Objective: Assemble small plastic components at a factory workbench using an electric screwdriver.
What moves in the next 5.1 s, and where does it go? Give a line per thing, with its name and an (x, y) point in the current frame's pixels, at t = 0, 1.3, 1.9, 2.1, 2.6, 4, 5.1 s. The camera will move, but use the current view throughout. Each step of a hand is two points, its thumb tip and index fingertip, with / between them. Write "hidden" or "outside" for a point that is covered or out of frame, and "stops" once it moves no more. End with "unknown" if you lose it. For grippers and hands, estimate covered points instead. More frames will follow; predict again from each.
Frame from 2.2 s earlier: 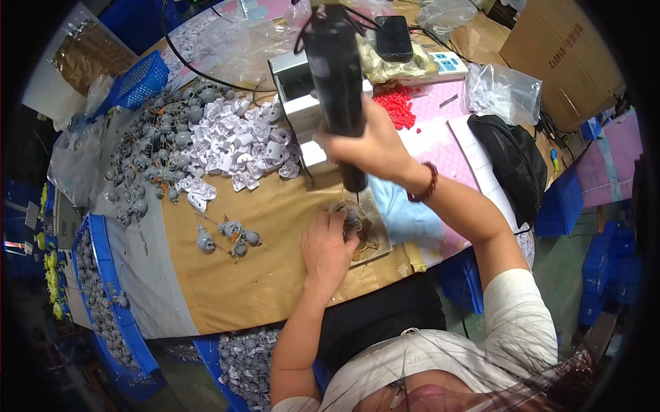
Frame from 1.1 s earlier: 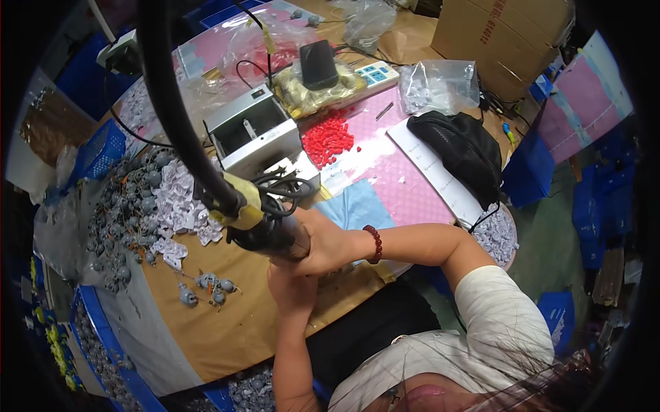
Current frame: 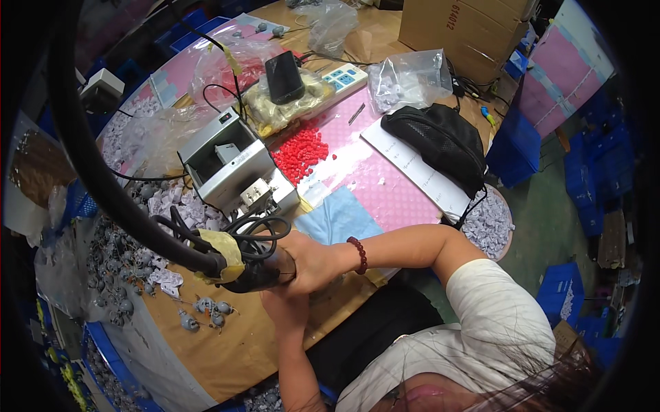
black electric screwdriver: (258, 270) (285, 264) (293, 160) (298, 166) stops
grey plastic ball piece with cord: (189, 322) (189, 322) (189, 322) (189, 322) (189, 322) (189, 322) (217, 328)
small red plastic insert: hidden hidden hidden hidden hidden (337, 157) (291, 275)
left hand: (301, 273)/(284, 261) (306, 273)/(288, 259) (305, 276)/(292, 266) (305, 275)/(292, 267) (304, 276)/(291, 266) (299, 280)/(290, 273) (200, 319)/(205, 314)
right hand: (265, 291)/(235, 247) (289, 304)/(252, 272) (315, 204)/(304, 179) (297, 255)/(288, 246) (277, 242)/(276, 246) (346, 160)/(343, 157) (309, 269)/(292, 254)

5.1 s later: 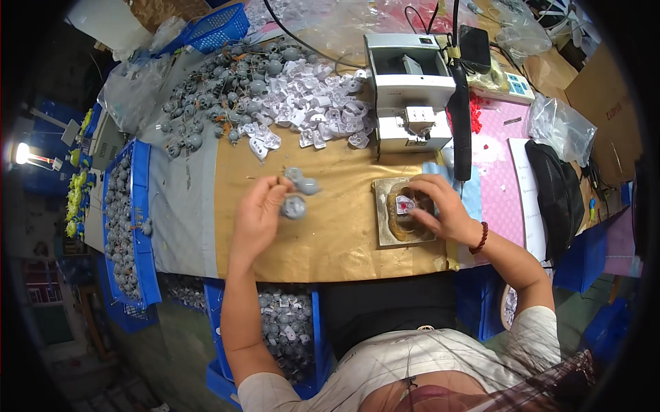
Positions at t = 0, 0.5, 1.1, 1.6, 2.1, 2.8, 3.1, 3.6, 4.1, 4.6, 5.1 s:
grey plastic ball piece with cord: (299, 182) (297, 188) (290, 175) (299, 226) (315, 252) (386, 240) (384, 236) (443, 197) (422, 183) (423, 177) (411, 181)
grey plastic ball piece with cord: (294, 207) (328, 176) (321, 161) (348, 183) (342, 178) stops
left hand: (284, 189)/(290, 188) (292, 156)/(300, 166) (310, 177)/(303, 192) (297, 194)/(303, 207) (302, 219)/(317, 242) (394, 242)/(392, 231) (388, 238)/(388, 225) (399, 219)/(401, 208) (395, 225)/(401, 209) stops
right hand: (413, 212)/(412, 188) (410, 196)/(405, 180) (410, 199)/(404, 190) (382, 197)/(374, 186) (335, 222)/(316, 194) (416, 220)/(405, 207) (420, 224)/(412, 212) (441, 210)/(430, 192) (423, 195)/(412, 173) (421, 181)/(420, 170) (416, 192)/(408, 170)

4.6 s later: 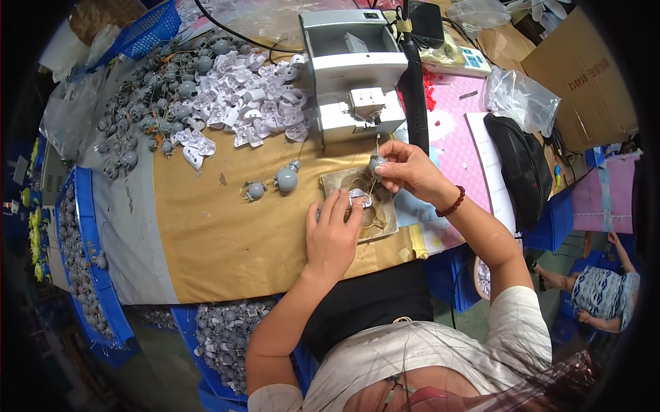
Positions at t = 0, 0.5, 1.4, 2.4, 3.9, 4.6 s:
black electric screwdriver: (414, 101) (414, 101) (414, 101) (414, 101) (410, 20) (398, 105)
grey plastic ball piece with cord: (377, 166) (364, 172) (370, 190) (356, 188) (363, 189) (363, 189)
left hand: (353, 220)/(357, 202) (352, 220)/(356, 202) (353, 222)/(354, 205) (346, 217)/(348, 203) (356, 207)/(353, 187) (356, 207)/(353, 194)
right hand: (376, 170)/(373, 158) (371, 183)/(360, 160) (372, 206)/(354, 182) (358, 202)/(346, 182) (365, 31)/(381, 1) (352, 159)/(357, 98)

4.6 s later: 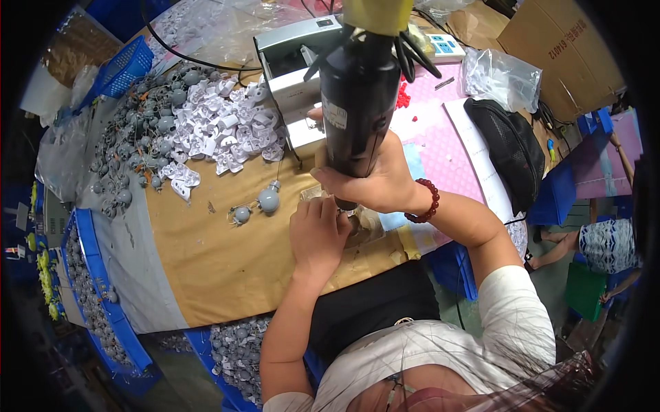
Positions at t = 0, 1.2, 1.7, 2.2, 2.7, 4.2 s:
black electric screwdriver: (358, 113) (368, 177) (389, 95) (374, 94) stops
grey plastic ball piece with cord: (342, 200) (342, 200) (342, 200) (342, 205) (274, 305) hidden
white plastic shell: (342, 212) (342, 212) (342, 212) (342, 214) (266, 312) hidden
white plastic shell: (181, 190) (181, 190) (181, 190) (181, 190) (181, 190) (342, 212)
left hand: (340, 218)/(334, 205) (339, 215)/(334, 206) (341, 217)/(331, 197) (340, 220)/(333, 204) (279, 316)/(272, 299) (343, 223)/(337, 205)
right hand: (317, 178)/(314, 116) (329, 227)/(315, 185) (384, 116)/(392, 88) (325, 175)/(325, 174) (392, 137)/(386, 129) (363, 199)/(364, 193)

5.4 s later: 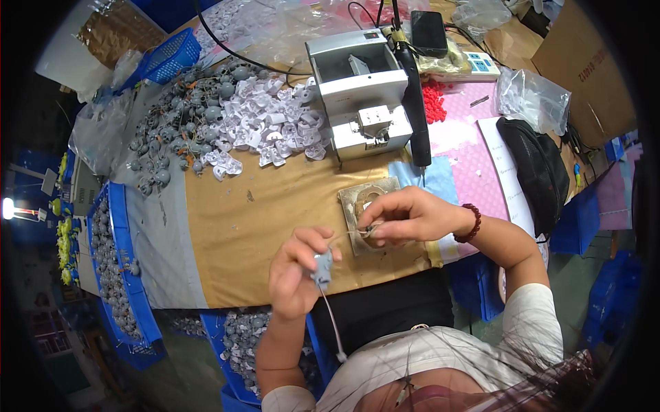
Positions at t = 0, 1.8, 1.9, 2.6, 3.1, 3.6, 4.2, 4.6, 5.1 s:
black electric screwdriver: (414, 106) (414, 106) (414, 106) (414, 106) (414, 106) (413, 104) (421, 59) (376, 74) (399, 134)
grey plastic ball piece with cord: (323, 268) (390, 188) (389, 188) (373, 201) stops
left hand: (316, 265)/(316, 265) (367, 236)/(373, 214) (366, 237)/(372, 214) (368, 232)/(373, 220) (368, 232)/(371, 220) (373, 218)/(371, 200) (374, 221)/(370, 202) (374, 220)/(369, 200) (373, 218)/(365, 206)
right hand: (373, 236)/(356, 228) (388, 201)/(383, 180) (384, 203)/(378, 183) (376, 216)/(381, 193) (375, 214)/(377, 187) (407, 117)/(421, 91) (371, 80)/(388, 52) (346, 110)/(353, 78) (360, 179)/(357, 129)

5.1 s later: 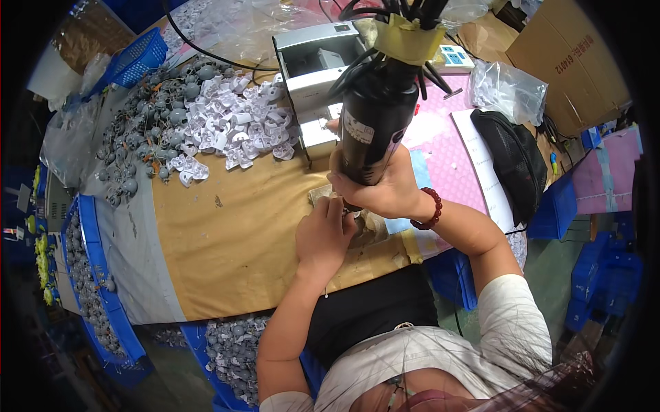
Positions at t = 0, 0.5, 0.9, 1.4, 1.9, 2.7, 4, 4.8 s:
black electric screwdriver: (373, 129) (379, 172) (380, 191) (403, 97) (390, 107) stops
grey plastic ball piece with cord: (349, 199) (349, 199) (349, 199) (349, 199) (349, 205) (263, 368) hidden hidden
white plastic shell: (346, 210) (346, 210) (346, 210) (346, 210) (347, 215) (265, 372) hidden hidden
white plastic shell: hidden hidden hidden hidden hidden hidden (306, 233) (350, 217)
left hand: (347, 218)/(338, 205) (347, 223)/(339, 209) (350, 222)/(343, 201) (348, 217)/(338, 197) (347, 223)/(340, 204) (267, 371)/(265, 360) (298, 245)/(300, 221) (348, 228)/(346, 212)
right hand: (333, 178)/(328, 125) (334, 217)/(327, 172) (335, 224)/(323, 178) (386, 113)/(393, 90) (338, 184)/(334, 182) (417, 117)/(414, 112) (420, 133)/(409, 125) (375, 203)/(376, 193)

